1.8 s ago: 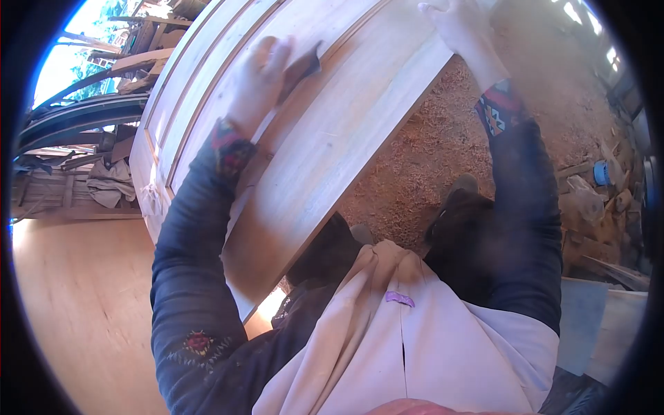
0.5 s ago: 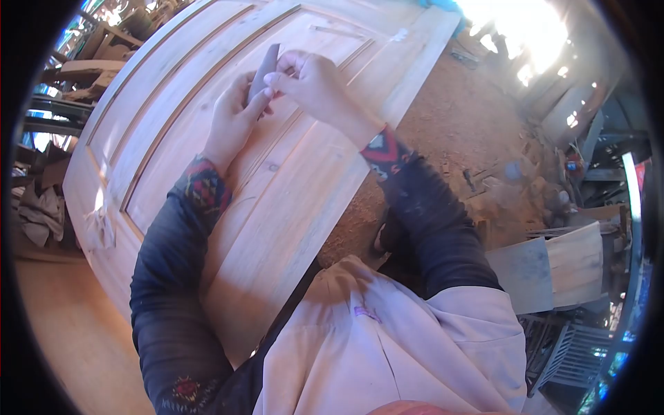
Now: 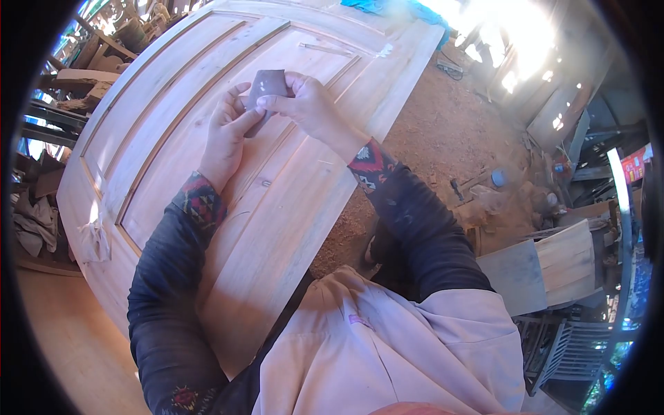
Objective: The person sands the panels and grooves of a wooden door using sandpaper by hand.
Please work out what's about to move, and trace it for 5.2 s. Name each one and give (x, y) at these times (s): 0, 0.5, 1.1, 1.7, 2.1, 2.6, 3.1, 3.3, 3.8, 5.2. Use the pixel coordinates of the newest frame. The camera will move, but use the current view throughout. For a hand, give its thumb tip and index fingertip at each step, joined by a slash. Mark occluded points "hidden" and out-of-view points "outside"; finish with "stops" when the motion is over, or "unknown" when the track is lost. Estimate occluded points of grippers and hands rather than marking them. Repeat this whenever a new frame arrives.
folded brown sandpaper with blue backing: (267, 95) (379, 61) (397, 46) (398, 59) (403, 61) (405, 58) (407, 57) (407, 55) (407, 53) (398, 65)
left hand: (256, 101)/(256, 88) (268, 113)/(271, 110) (269, 116)/(273, 111) (271, 118)/(275, 114) (272, 119)/(276, 113) (268, 117)/(272, 111) stops
right hand: (265, 94)/(263, 85) (384, 56)/(388, 58) (390, 46)/(402, 45) (387, 49)/(395, 54) (385, 49)/(391, 51) (387, 50)/(388, 49) (390, 48)/(391, 49) (389, 52)/(389, 52) (390, 46)/(395, 50) (380, 51)/(381, 52)

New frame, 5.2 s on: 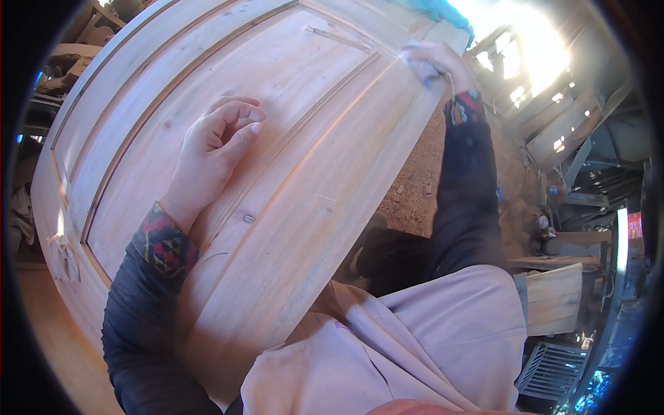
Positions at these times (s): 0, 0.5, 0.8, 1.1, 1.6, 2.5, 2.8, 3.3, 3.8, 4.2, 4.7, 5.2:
folded brown sandpaper with blue backing: (423, 71) (446, 66) (388, 45) (395, 47) (400, 40) (397, 48) (389, 50) (410, 37) (392, 53) (388, 67) (353, 107) (344, 119)
right hand: (405, 51)/(405, 52) (437, 53)/(442, 53) (385, 45)/(385, 39) (392, 50)/(389, 44) (402, 43)/(404, 41) (402, 45)/(402, 41) (394, 44)/(393, 38) (404, 42)/(404, 36) (390, 57)/(387, 52) (392, 68)/(382, 67) (366, 95)/(351, 97) (358, 101)/(344, 100)

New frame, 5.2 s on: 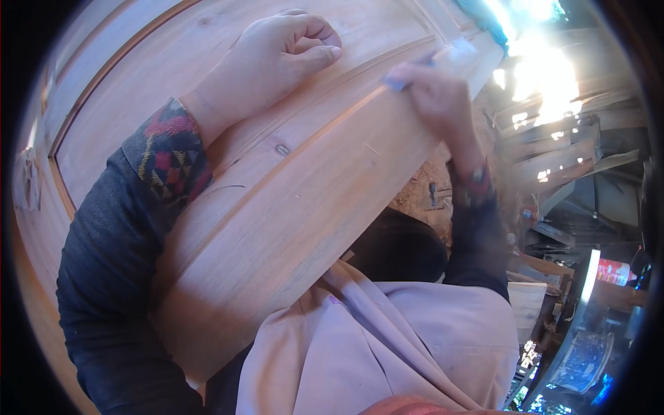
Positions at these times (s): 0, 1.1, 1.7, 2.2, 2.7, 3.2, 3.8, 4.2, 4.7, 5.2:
folded brown sandpaper with blue backing: (399, 82) (398, 83) (320, 132) (301, 155) (351, 112) (424, 104) (459, 125) (472, 131) (435, 134) (419, 136)
left hand: (335, 54)/(332, 49) (324, 49)/(323, 49) (322, 35)/(317, 38) (322, 37)/(318, 44) (321, 37)/(318, 44) (326, 40)/(323, 44) (329, 44)/(328, 43) (338, 54)/(337, 43) (117, 133)/(116, 85) (187, 209)/(152, 129)
right hand: (421, 71)/(406, 64) (406, 85)/(389, 77) (347, 123)/(327, 117) (319, 152)/(299, 148) (334, 137)/(318, 127) (400, 118)/(386, 100) (443, 135)/(436, 118) (468, 139)/(464, 124) (436, 149)/(432, 126) (417, 145)/(418, 125)

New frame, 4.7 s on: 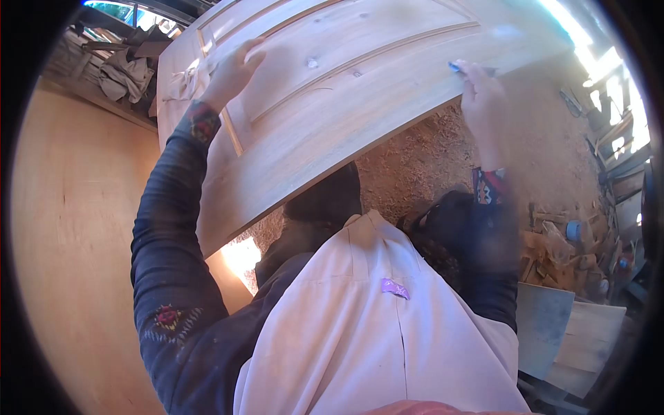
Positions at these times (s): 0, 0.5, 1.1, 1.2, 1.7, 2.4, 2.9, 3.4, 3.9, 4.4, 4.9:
folded brown sandpaper with blue backing: (461, 68) (449, 71) (455, 71) (456, 70) (451, 66) (397, 54) (390, 55) (398, 35) (396, 44) stops
left hand: (269, 54)/(270, 39) (297, 96)/(288, 60) (353, 41)/(338, 20) (358, 55)/(347, 28) (332, 38)/(328, 19) (390, 64)/(387, 60) (391, 60)/(393, 71) (299, 25)/(297, 31) stops
right hand: (465, 79)/(457, 63) (449, 77)/(447, 64) (447, 74)/(447, 62) (446, 72)/(446, 60) (445, 66)/(448, 58) (396, 32)/(400, 34) (381, 27)/(392, 24) (394, 34)/(387, 26) (386, 48)/(384, 43) (389, 45)/(390, 41) (387, 46)/(390, 40)

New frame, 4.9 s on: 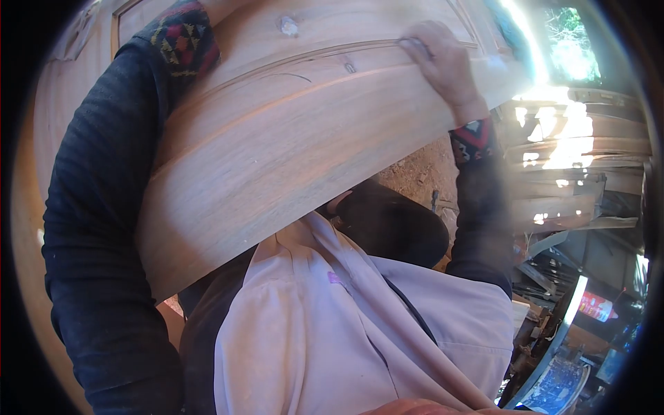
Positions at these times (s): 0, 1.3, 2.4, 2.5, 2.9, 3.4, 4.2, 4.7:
folded brown sandpaper with blue backing: (417, 47) (394, 51) (393, 43) (393, 42) (376, 48) (395, 42) (383, 48) (372, 52)
right hand: (400, 40)/(406, 34) (381, 43)/(392, 36) unknown

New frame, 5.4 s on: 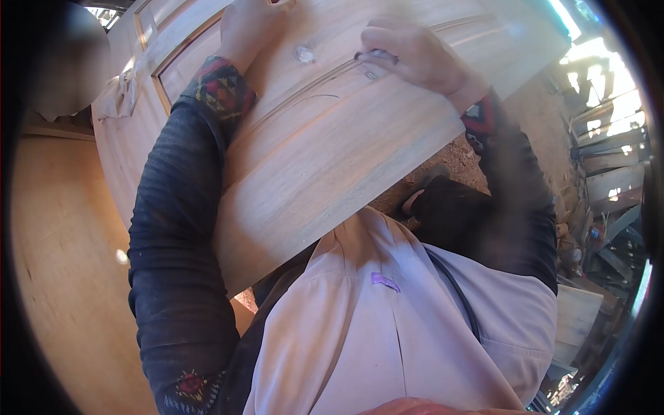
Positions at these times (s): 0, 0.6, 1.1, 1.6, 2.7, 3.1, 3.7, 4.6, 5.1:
folded brown sandpaper with blue backing: (378, 56) (378, 57) (399, 53) (384, 57) (405, 48) (413, 46) (430, 38) (477, 42) (476, 40)
left hand: outside outside outside outside outside outside outside outside (270, 112)/(243, 66)
right hand: (365, 57)/(374, 48) (364, 52)/(375, 45) (381, 51)/(390, 45) (372, 55)/(378, 46) (403, 43)/(409, 39) (411, 40)/(422, 38) (415, 35)/(427, 34) (477, 42)/(476, 43) (477, 40)/(481, 49)

